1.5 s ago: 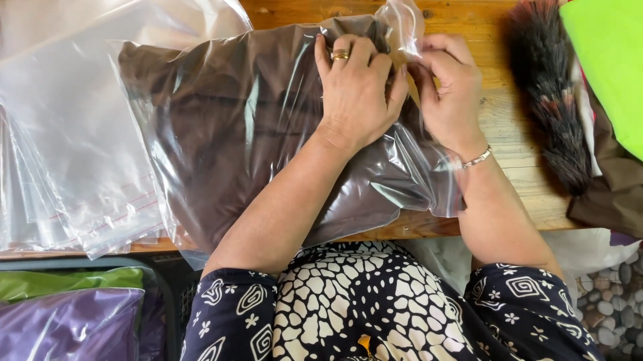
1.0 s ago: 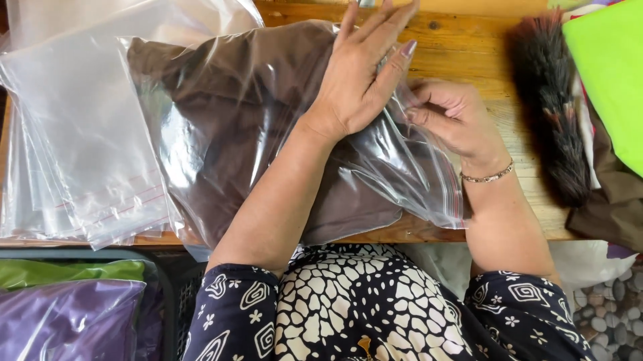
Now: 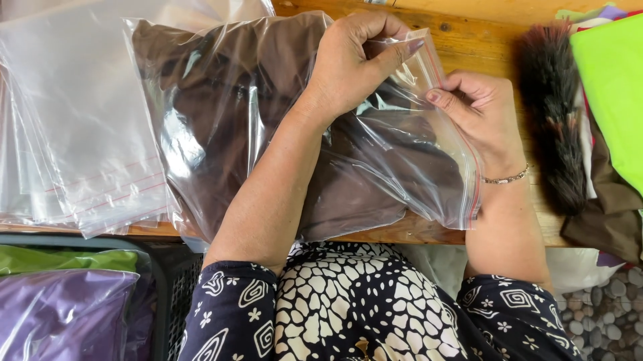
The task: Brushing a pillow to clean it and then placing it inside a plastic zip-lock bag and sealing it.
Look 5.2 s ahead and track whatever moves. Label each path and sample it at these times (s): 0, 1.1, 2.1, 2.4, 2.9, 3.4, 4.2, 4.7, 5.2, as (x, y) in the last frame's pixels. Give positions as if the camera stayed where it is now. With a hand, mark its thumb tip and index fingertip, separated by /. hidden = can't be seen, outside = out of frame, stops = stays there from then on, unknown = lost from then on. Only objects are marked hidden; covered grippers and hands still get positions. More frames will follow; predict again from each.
left hand: (419, 42)/(401, 55) (439, 64)/(420, 85) (437, 67)/(427, 79) (434, 70)/(435, 76) (436, 72)/(426, 85) (436, 71)/(430, 87) (436, 78)/(427, 82) (424, 82)/(422, 88) (421, 86)/(424, 92)
right hand: (425, 95)/(429, 99) (432, 93)/(439, 93) (428, 90)/(442, 98) (429, 91)/(437, 96) (425, 92)/(433, 96) (427, 88)/(435, 91) (439, 81)/(442, 85) (440, 79)/(446, 80) (444, 76)/(449, 82)

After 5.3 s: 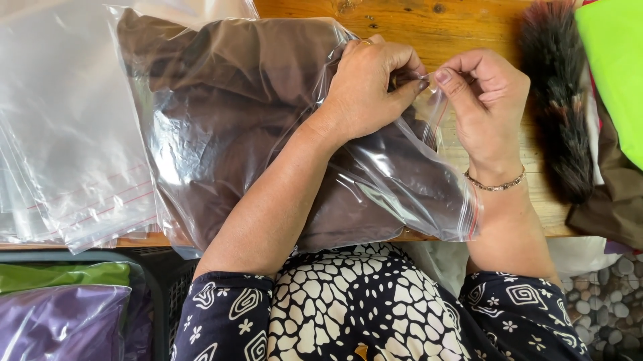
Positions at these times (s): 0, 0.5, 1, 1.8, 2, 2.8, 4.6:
brown pillow: (274, 130) (275, 131) (275, 132) (275, 131) (275, 133) (286, 139) (287, 127)
left hand: (414, 82)/(415, 87) (429, 61)/(418, 71) (418, 71)/(407, 82) (414, 52)/(390, 71) (423, 63)/(393, 69) (415, 73)/(415, 66) (493, 101)/(428, 125)
right hand: (437, 67)/(441, 76) (419, 83)/(424, 94) (417, 85)/(423, 87) (421, 97)/(427, 91) (426, 90)/(434, 93) (420, 90)/(433, 96) (439, 110)/(458, 127)

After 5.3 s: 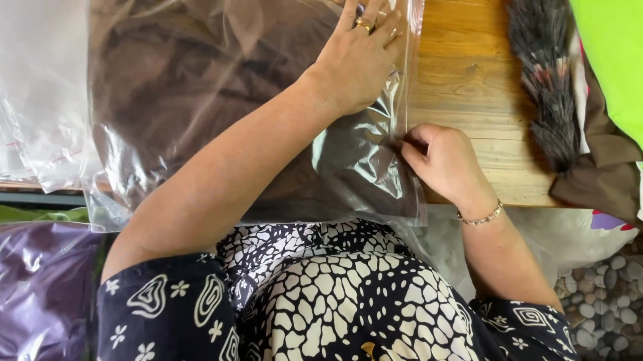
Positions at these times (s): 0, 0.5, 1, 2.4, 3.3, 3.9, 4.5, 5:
clear zip-lock bag: (256, 85) (255, 94) (255, 100) (315, 85) (301, 75) (303, 75) (302, 84) (306, 84)
brown pillow: (249, 85) (251, 91) (251, 98) (308, 84) (294, 74) (296, 74) (295, 83) (298, 83)
right hand: (401, 141)/(406, 148) (413, 125)/(407, 128) (415, 139)/(412, 141) (490, 112)/(505, 116) (492, 60)/(480, 65) (485, 57)/(451, 88) (492, 100)/(484, 114) (486, 122)/(493, 123)

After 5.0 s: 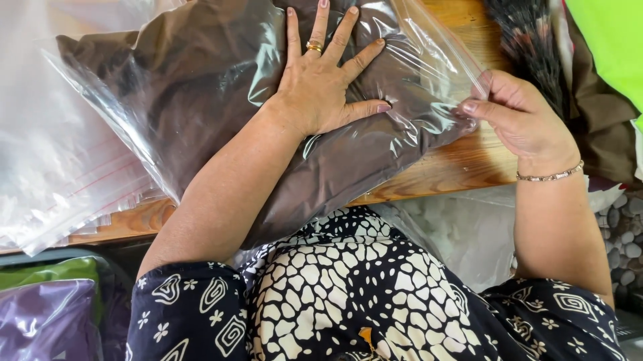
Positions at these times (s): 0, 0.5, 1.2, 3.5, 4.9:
clear zip-lock bag: (269, 98) (272, 98) (272, 101) (298, 86) (283, 83)
brown pillow: (261, 98) (264, 98) (265, 100) (292, 88) (278, 85)
left hand: (390, 108)/(383, 41) (385, 88)/(378, 40) (380, 84)/(382, 34) unknown
right hand: (466, 107)/(473, 107) (464, 102)/(473, 97) (361, 118)/(397, 58) (347, 125)/(384, 68) (444, 133)/(451, 111)

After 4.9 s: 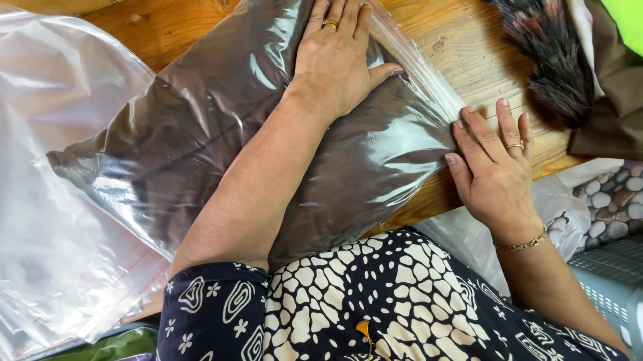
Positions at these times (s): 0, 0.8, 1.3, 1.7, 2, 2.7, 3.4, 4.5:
right hand: (450, 152)/(455, 125) (467, 111)/(465, 118) (445, 92)/(445, 99) (448, 88)/(446, 93) (446, 88)/(444, 90) (440, 82)/(438, 91) (440, 86)/(442, 92) (420, 61)/(427, 70)

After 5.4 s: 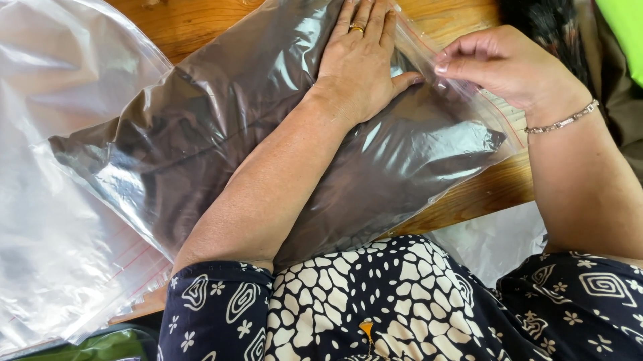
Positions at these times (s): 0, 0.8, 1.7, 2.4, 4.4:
left hand: (425, 73)/(393, 7) (426, 72)/(392, 10) (425, 73)/(392, 9) (429, 73)/outside (428, 67)/outside
right hand: (437, 69)/(435, 70) (419, 49)/(420, 46) (413, 37)/(414, 42) (413, 33)/(415, 38) (404, 14)/(413, 12)

